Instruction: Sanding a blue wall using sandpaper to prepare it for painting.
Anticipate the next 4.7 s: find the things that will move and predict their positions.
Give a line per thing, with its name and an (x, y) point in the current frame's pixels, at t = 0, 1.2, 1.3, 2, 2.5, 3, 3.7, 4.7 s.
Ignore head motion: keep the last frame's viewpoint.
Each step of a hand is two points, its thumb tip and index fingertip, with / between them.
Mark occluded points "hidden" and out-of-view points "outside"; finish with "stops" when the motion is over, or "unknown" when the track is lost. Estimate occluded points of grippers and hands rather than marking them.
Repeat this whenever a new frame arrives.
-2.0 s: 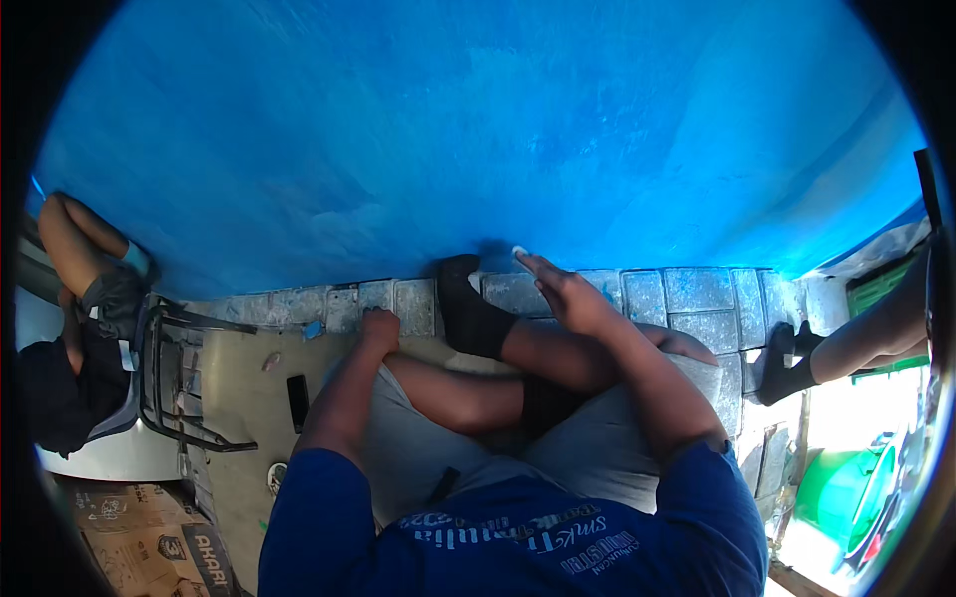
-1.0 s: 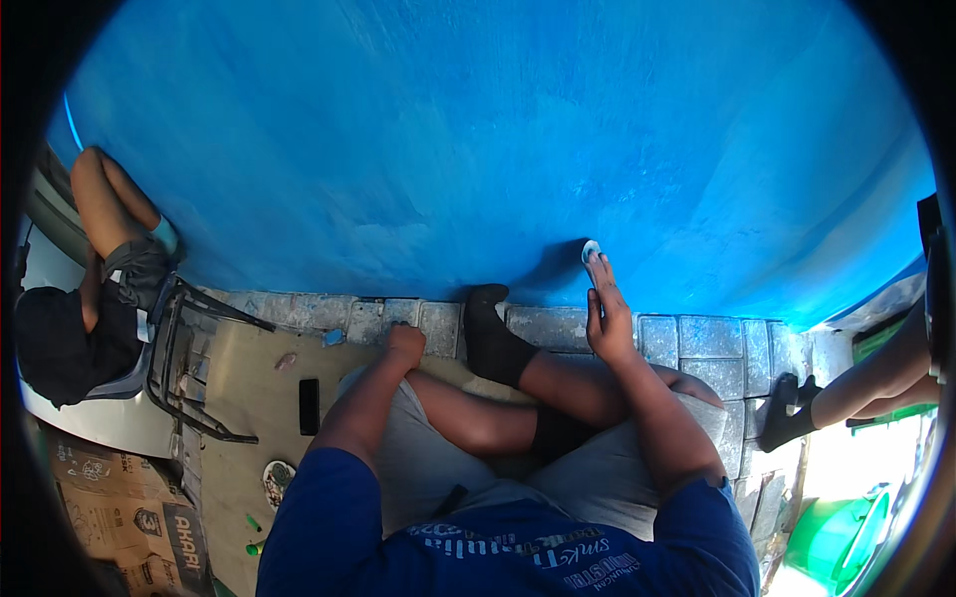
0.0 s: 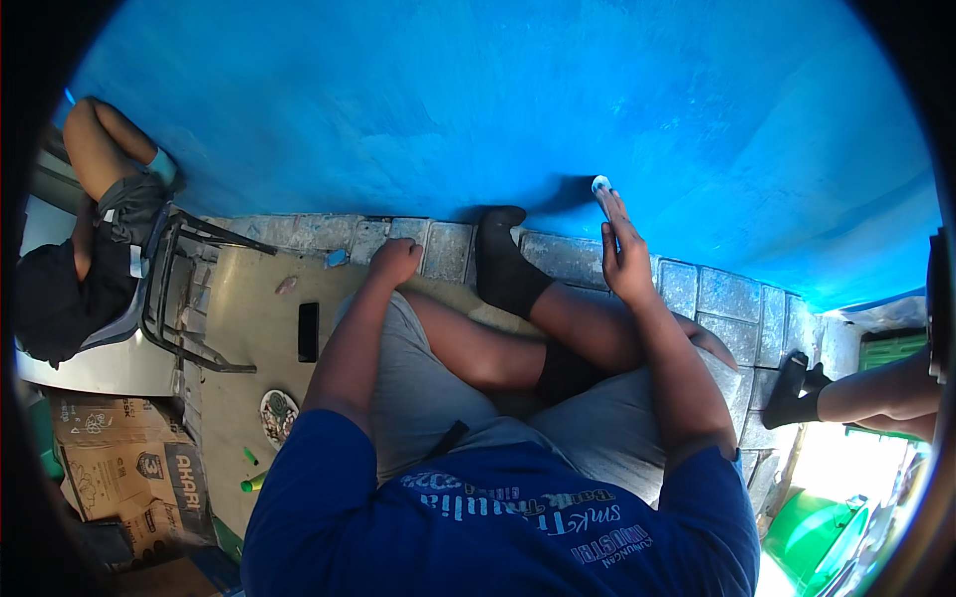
folded piece of sandpaper: (600, 187) (575, 209) (573, 212) (573, 213) (573, 214) (571, 213) hidden (573, 212)
left hand: (418, 252)/(410, 257) (525, 588)/(536, 470) (520, 588)/(534, 471) outside/(538, 488) outside/(534, 486) (469, 596)/(535, 485) (492, 585)/(553, 488) (477, 571)/(546, 479)
right hand: (610, 225)/(602, 193) (593, 240)/(580, 214) (592, 240)/(579, 214) unknown

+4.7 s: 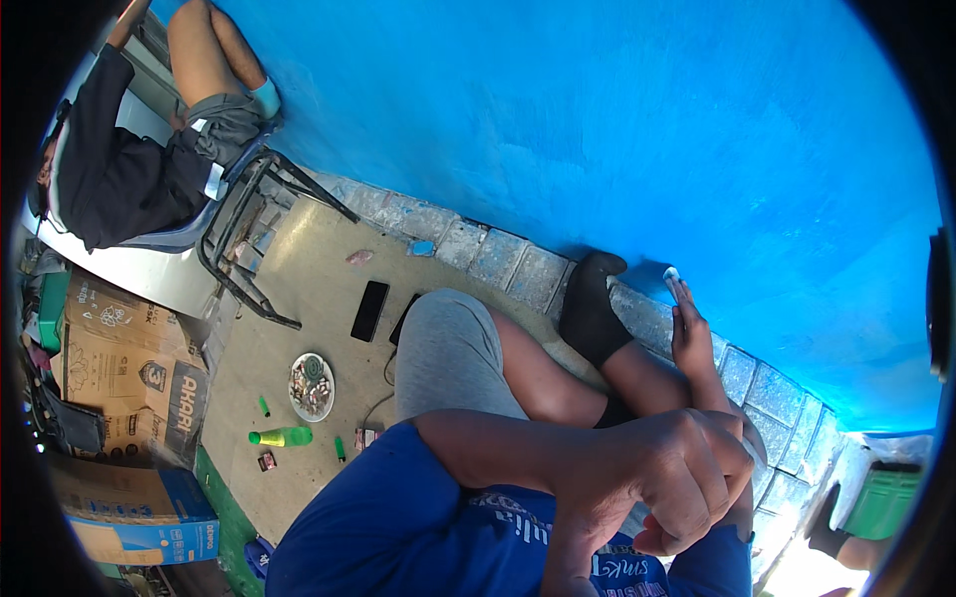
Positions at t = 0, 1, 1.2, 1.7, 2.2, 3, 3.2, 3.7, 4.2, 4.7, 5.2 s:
folded piece of sandpaper: (672, 278) (767, 270) (803, 254) (767, 269) (777, 257) (757, 263) (752, 265) stops
left hand: outside/(635, 526) (555, 263)/(541, 270) (549, 264)/(535, 270) (557, 266)/(542, 270) (565, 280)/(549, 281) (577, 290)/(557, 296) (579, 294)/(560, 300) (710, 363)/(725, 412) outside/(752, 588) outside outside
right hand: (680, 309)/(673, 281) (758, 284)/(773, 260) (779, 268)/(802, 243) (728, 268)/(768, 259) (741, 262)/(780, 248) unknown

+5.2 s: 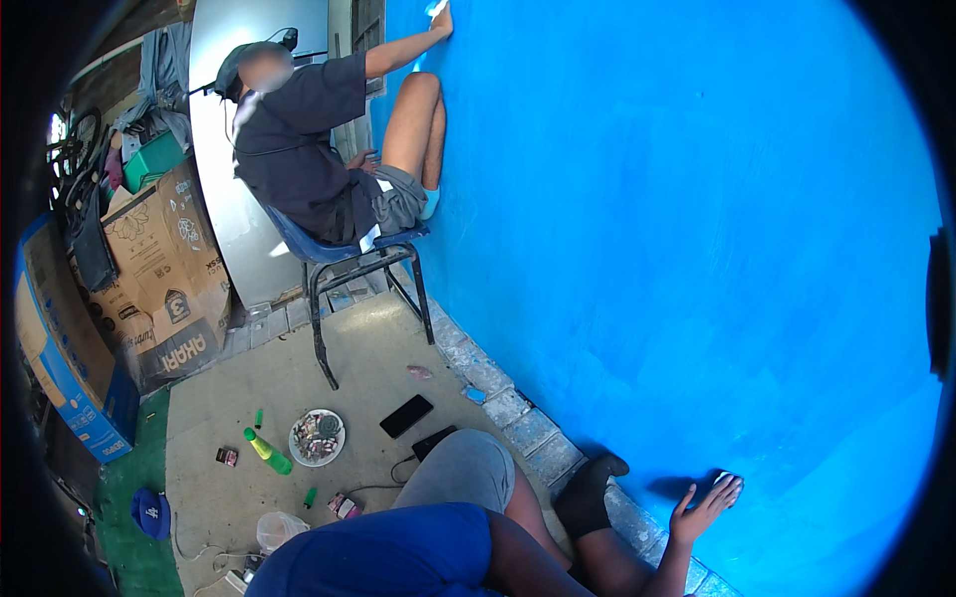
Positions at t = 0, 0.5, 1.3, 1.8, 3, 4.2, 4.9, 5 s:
folded piece of sandpaper: (726, 482) (726, 481) (726, 487) (817, 517) (834, 453) (753, 489) (751, 494) (735, 484)
left hand: outside outside outside outside outside (565, 501)/(550, 496) stops
right hand: (700, 486)/(732, 475) (703, 486)/(732, 475) (709, 499)/(730, 480) (794, 520)/(821, 513) (815, 465)/(839, 443) (737, 505)/(754, 482) (734, 509)/(753, 486) (721, 504)/(737, 478)

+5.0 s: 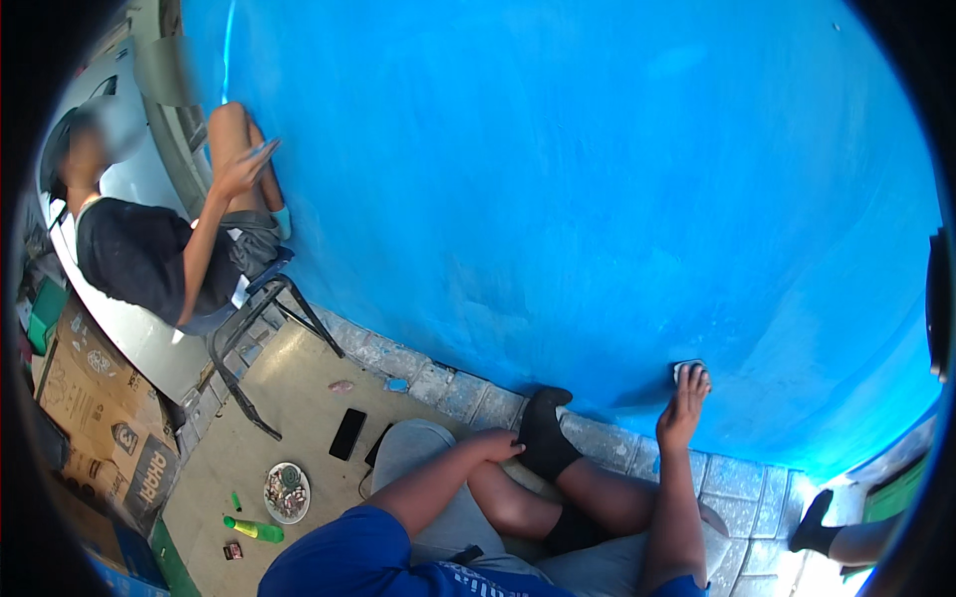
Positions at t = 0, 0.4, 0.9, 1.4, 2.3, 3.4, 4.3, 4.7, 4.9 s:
folded piece of sandpaper: (687, 373) (708, 379) (725, 359) (771, 325) (756, 344) (733, 357) (743, 351) (734, 356) (735, 351)
right hand: (682, 397)/(686, 367) (701, 393)/(710, 367) (701, 367)/(727, 346) (743, 349)/(759, 319) (741, 363)/(756, 336) (702, 364)/(735, 346) (699, 374)/(727, 349) (708, 368)/(738, 345) (705, 365)/(738, 338)

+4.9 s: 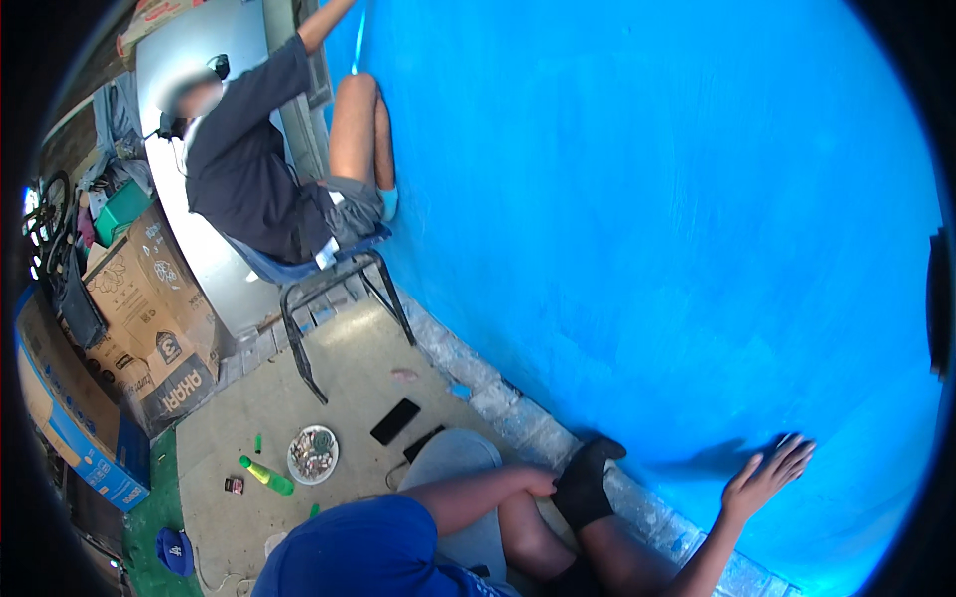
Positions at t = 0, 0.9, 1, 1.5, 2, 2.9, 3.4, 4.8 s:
folded piece of sandpaper: (793, 446) (796, 443) (803, 439) (802, 457) (759, 457) (772, 450) (753, 452) (698, 448)
left hand: (554, 491)/(551, 484) (549, 489)/(545, 481) (548, 487)/(542, 480) (555, 488)/(549, 479) (542, 482)/(539, 473) stops
right hand: (761, 453)/(799, 434) (765, 445)/(805, 433) (772, 442)/(812, 429) (772, 456)/(810, 449) (728, 459)/(771, 452) (740, 453)/(782, 444) (721, 456)/(763, 446) (692, 467)/(704, 438)

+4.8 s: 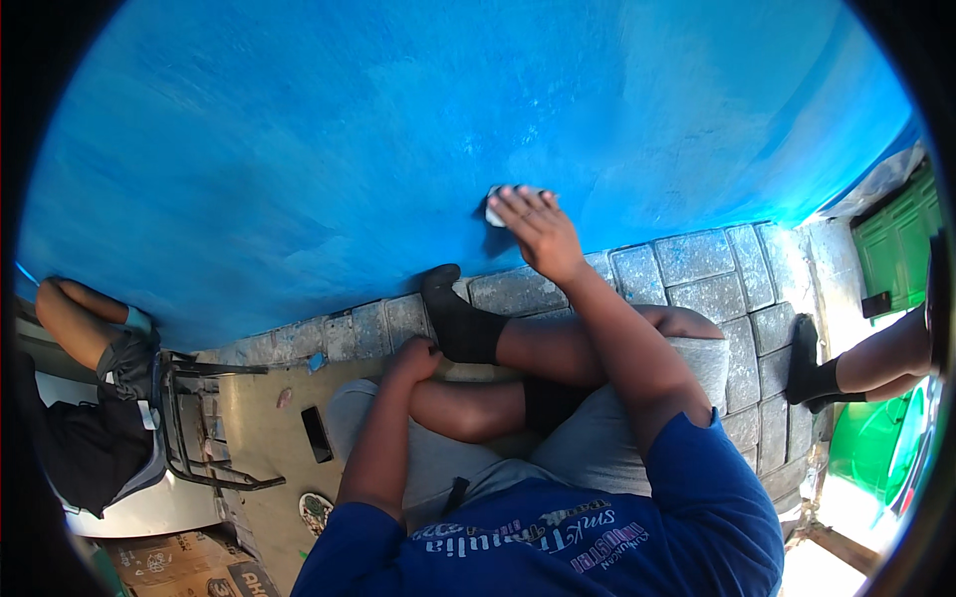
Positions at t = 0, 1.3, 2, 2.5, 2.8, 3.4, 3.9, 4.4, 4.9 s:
folded piece of sandpaper: (509, 206) (544, 183) (599, 131) (528, 156) (532, 151) (554, 179) (560, 183) (543, 153) (536, 140)
right hand: (526, 223)/(500, 194) (554, 207)/(531, 175) (560, 163)/(587, 122) (502, 199)/(528, 144) (504, 188)/(534, 138) (517, 210)/(560, 163) (524, 213)/(564, 170) (501, 192)/(551, 139) (496, 189)/(539, 129)

